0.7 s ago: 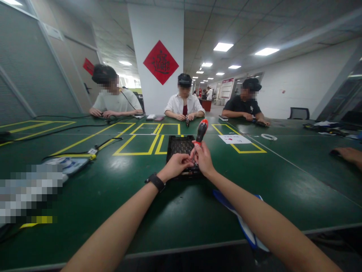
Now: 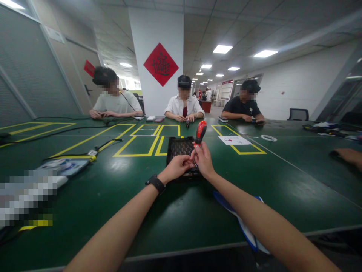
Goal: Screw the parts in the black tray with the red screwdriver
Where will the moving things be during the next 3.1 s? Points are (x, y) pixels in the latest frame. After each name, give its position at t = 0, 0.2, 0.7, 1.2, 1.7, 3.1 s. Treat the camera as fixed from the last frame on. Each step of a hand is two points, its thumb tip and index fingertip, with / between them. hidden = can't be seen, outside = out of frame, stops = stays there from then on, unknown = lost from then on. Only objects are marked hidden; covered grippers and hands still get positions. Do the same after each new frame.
red and black screwdriver: (200, 138) (199, 137) (201, 138) (198, 136) (199, 136) (163, 152)
black plastic tray: (184, 156) (184, 156) (184, 156) (184, 156) (184, 156) (248, 157)
left hand: (194, 166)/(194, 166) (195, 167)/(192, 166) (195, 167)/(193, 165) (195, 166)/(195, 166) (193, 162)/(193, 163) (168, 159)/(164, 165)
right hand: (198, 146)/(194, 144) (197, 146)/(194, 144) (198, 146)/(194, 145) (196, 146)/(193, 145) (198, 146)/(193, 144) (262, 152)/(263, 155)

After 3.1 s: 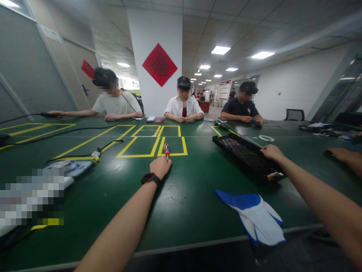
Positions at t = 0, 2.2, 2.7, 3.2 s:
black plastic tray: (247, 157) (273, 166) stops

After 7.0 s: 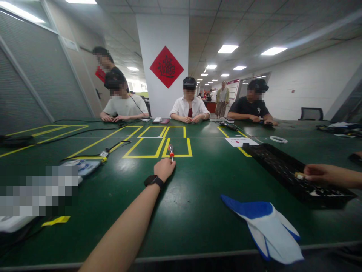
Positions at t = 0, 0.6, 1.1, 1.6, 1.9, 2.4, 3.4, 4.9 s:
red and black screwdriver: (171, 153) (172, 153) (168, 148) (164, 146) (180, 134) (214, 157) hidden (210, 159)
black plastic tray: (291, 173) (286, 172) (252, 158) (190, 163) (191, 165) (191, 165) (190, 164) (189, 162)
small brass part: (300, 176) (189, 158) (189, 158) (189, 158) (189, 158) (189, 158) (197, 143) (185, 176)
left hand: (176, 161)/(172, 167) (178, 159)/(171, 163) (172, 155)/(169, 158) (167, 152)/(168, 157) (179, 150)/(177, 151) (175, 158)/(174, 150) stops
right hand: (305, 178)/(308, 182) (294, 161)/(298, 163) (260, 152)/(262, 156) (204, 156)/(205, 157) (191, 145)/(196, 144) (211, 156)/(216, 158) (200, 143)/(197, 144) (189, 174)/(187, 172)

